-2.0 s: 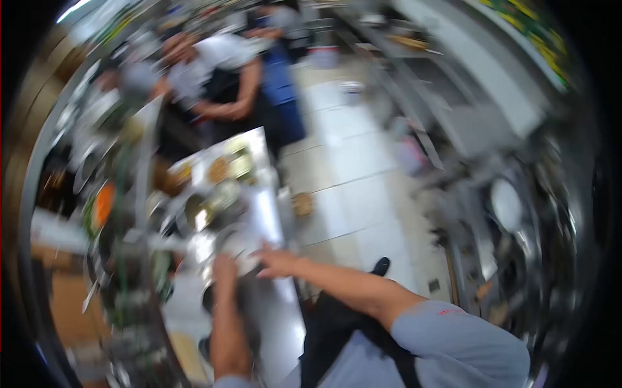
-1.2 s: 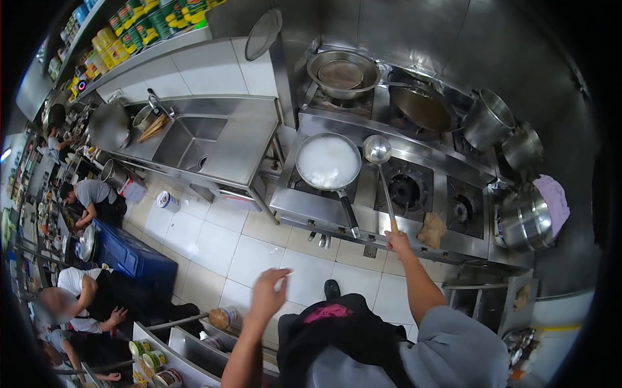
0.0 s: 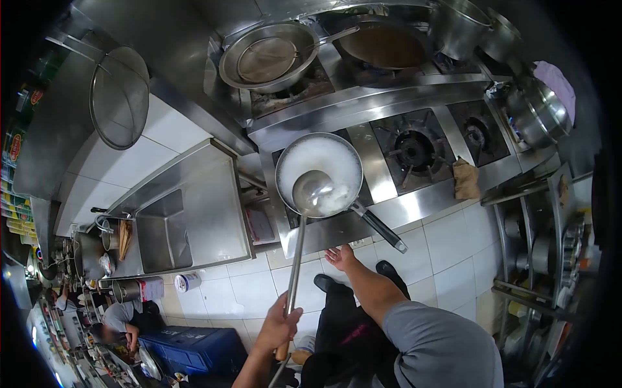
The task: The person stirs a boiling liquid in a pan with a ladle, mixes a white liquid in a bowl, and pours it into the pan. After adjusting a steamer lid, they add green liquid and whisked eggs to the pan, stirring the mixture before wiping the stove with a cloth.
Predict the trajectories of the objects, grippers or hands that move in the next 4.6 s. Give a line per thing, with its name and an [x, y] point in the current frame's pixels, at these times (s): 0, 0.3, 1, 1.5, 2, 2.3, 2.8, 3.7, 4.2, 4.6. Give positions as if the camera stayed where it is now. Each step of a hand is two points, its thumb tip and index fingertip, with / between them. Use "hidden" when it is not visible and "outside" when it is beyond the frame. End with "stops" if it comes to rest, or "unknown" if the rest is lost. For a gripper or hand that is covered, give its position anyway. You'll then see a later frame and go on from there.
steel ladle with wooden handle: [300, 242] [273, 248] [100, 323] [137, 320] [148, 332] [150, 330] [150, 330] [148, 372] hidden hidden
metal stove valve lever: [335, 252] [336, 253] [341, 245] [350, 243] [349, 242] [349, 241] [351, 239] [357, 240] stops
left hand: [301, 309]/[294, 291] [325, 299]/[324, 285] [196, 297]/[198, 289] [220, 300]/[202, 293] [221, 301]/[205, 295] [222, 301]/[206, 295] [222, 301]/[206, 295] [293, 318]/[283, 293] [330, 301]/[323, 277] [311, 279]/[308, 270]
right hand: [341, 237]/[333, 241] [337, 239]/[334, 241] [336, 242]/[338, 238] [341, 238]/[342, 239] [345, 234]/[338, 240] [345, 235]/[337, 240] [346, 234]/[339, 239] [403, 247]/[405, 249] [443, 249]/[437, 254] [434, 242]/[428, 248]

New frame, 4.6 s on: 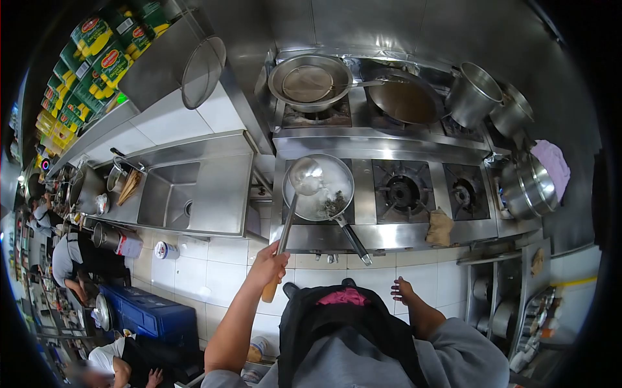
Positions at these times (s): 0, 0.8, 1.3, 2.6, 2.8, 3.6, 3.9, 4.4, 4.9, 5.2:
steel ladle with wooden handle: [291, 215] [301, 209] [311, 216] [250, 221] [290, 216] [310, 228] [319, 233] [318, 238] stops
left hand: [289, 253]/[289, 247] [298, 236]/[296, 234] [304, 241]/[302, 241] [253, 263]/[243, 242] [289, 255]/[281, 235] [315, 264]/[304, 248] [319, 280]/[308, 258] [316, 285]/[307, 264] [313, 288]/[304, 267] [310, 287]/[305, 263]
right hand: [399, 273]/[393, 278] [389, 274]/[385, 278] [393, 276]/[390, 280] [397, 279]/[395, 280] [398, 283]/[397, 285] [406, 284]/[402, 286] [405, 276]/[401, 278] [373, 249]/[365, 254] [372, 252]/[366, 254] [380, 256]/[377, 258]

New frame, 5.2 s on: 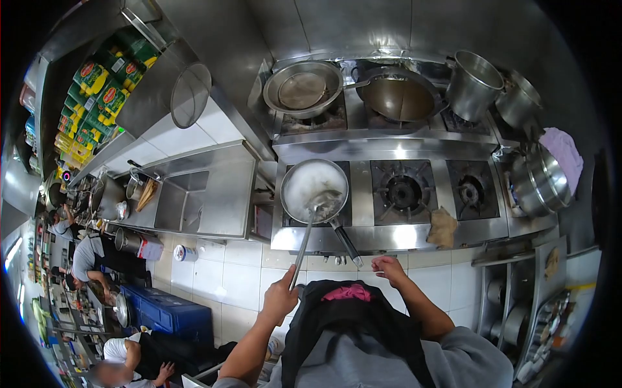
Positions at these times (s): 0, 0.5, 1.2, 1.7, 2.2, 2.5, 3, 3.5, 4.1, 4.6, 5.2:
steel ladle with wooden handle: [304, 242] [364, 199] [368, 226] stops
left hand: [297, 285]/[292, 262] [372, 222]/[363, 212] [324, 331]/[314, 319] outside outside outside outside outside outside outside outside
right hand: [375, 258]/[373, 259] [390, 236]/[381, 244] [397, 266]/[394, 272] [330, 335]/[334, 331] outside outside stops

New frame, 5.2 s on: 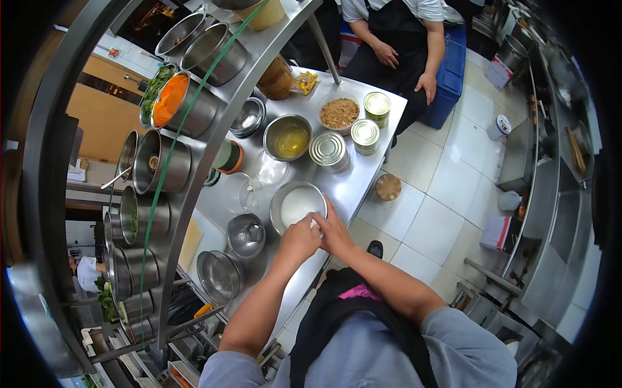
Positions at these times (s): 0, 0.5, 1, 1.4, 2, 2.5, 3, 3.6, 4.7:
steel ladle with wooden handle: outside outside outside outside outside [504, 369] [508, 378] [500, 377] [500, 382]
steel bowl of white liquid: [298, 209] [320, 235] outside outside outside outside outside outside outside
small metal spoon: [312, 221] [362, 348] outside outside outside outside outside outside outside
left hand: [315, 226]/[309, 218] [283, 286]/[280, 274] [387, 342]/[393, 337] [426, 386]/[436, 370] [475, 378]/[487, 370] [493, 360]/[494, 356] [497, 367]/[496, 364] [489, 365]/[488, 364] [494, 371]/[494, 368]
right hand: [309, 236]/[319, 224] [324, 271]/[337, 261] outside outside outside outside outside outside outside

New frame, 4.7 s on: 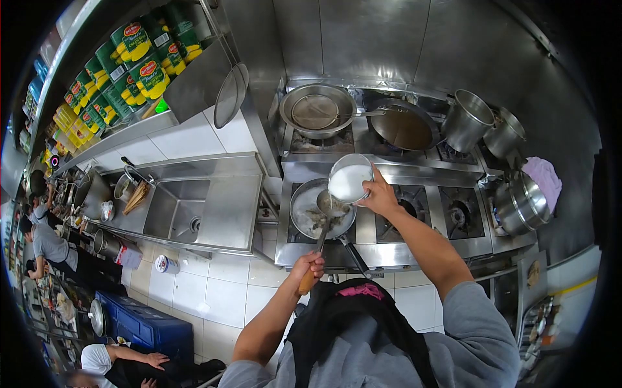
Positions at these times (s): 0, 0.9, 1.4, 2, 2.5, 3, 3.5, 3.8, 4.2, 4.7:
steel ladle with wooden handle: [323, 234] [301, 239] [315, 245] [297, 240] [313, 246] [297, 242] [319, 249] [307, 250] [305, 240] [317, 241]
left hand: [319, 250]/[316, 252] [305, 260]/[302, 250] [310, 270]/[310, 265] [300, 266]/[293, 251] [305, 273]/[307, 263] [297, 268]/[289, 251] [310, 266]/[309, 264] [307, 265]/[306, 261] [306, 265]/[297, 251] [309, 258]/[308, 259]

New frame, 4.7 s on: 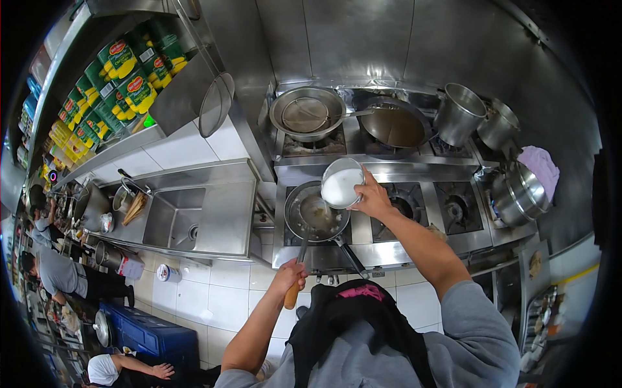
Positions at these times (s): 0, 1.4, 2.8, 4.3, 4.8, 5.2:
steel ladle with wooden handle: [304, 244] [305, 240] [302, 246] [314, 238] [291, 245] [321, 239]
steel bowl of white liquid: [343, 183] hidden [339, 182] [341, 183] [342, 185] [368, 199]
small metal spoon: [355, 203] hidden [350, 202] [353, 202] [354, 204] [384, 218]
left hand: [303, 261]/[302, 262] [308, 265]/[304, 254] [297, 267]/[298, 262] [308, 260]/[310, 256] [295, 269]/[290, 256] [315, 260]/[316, 258]

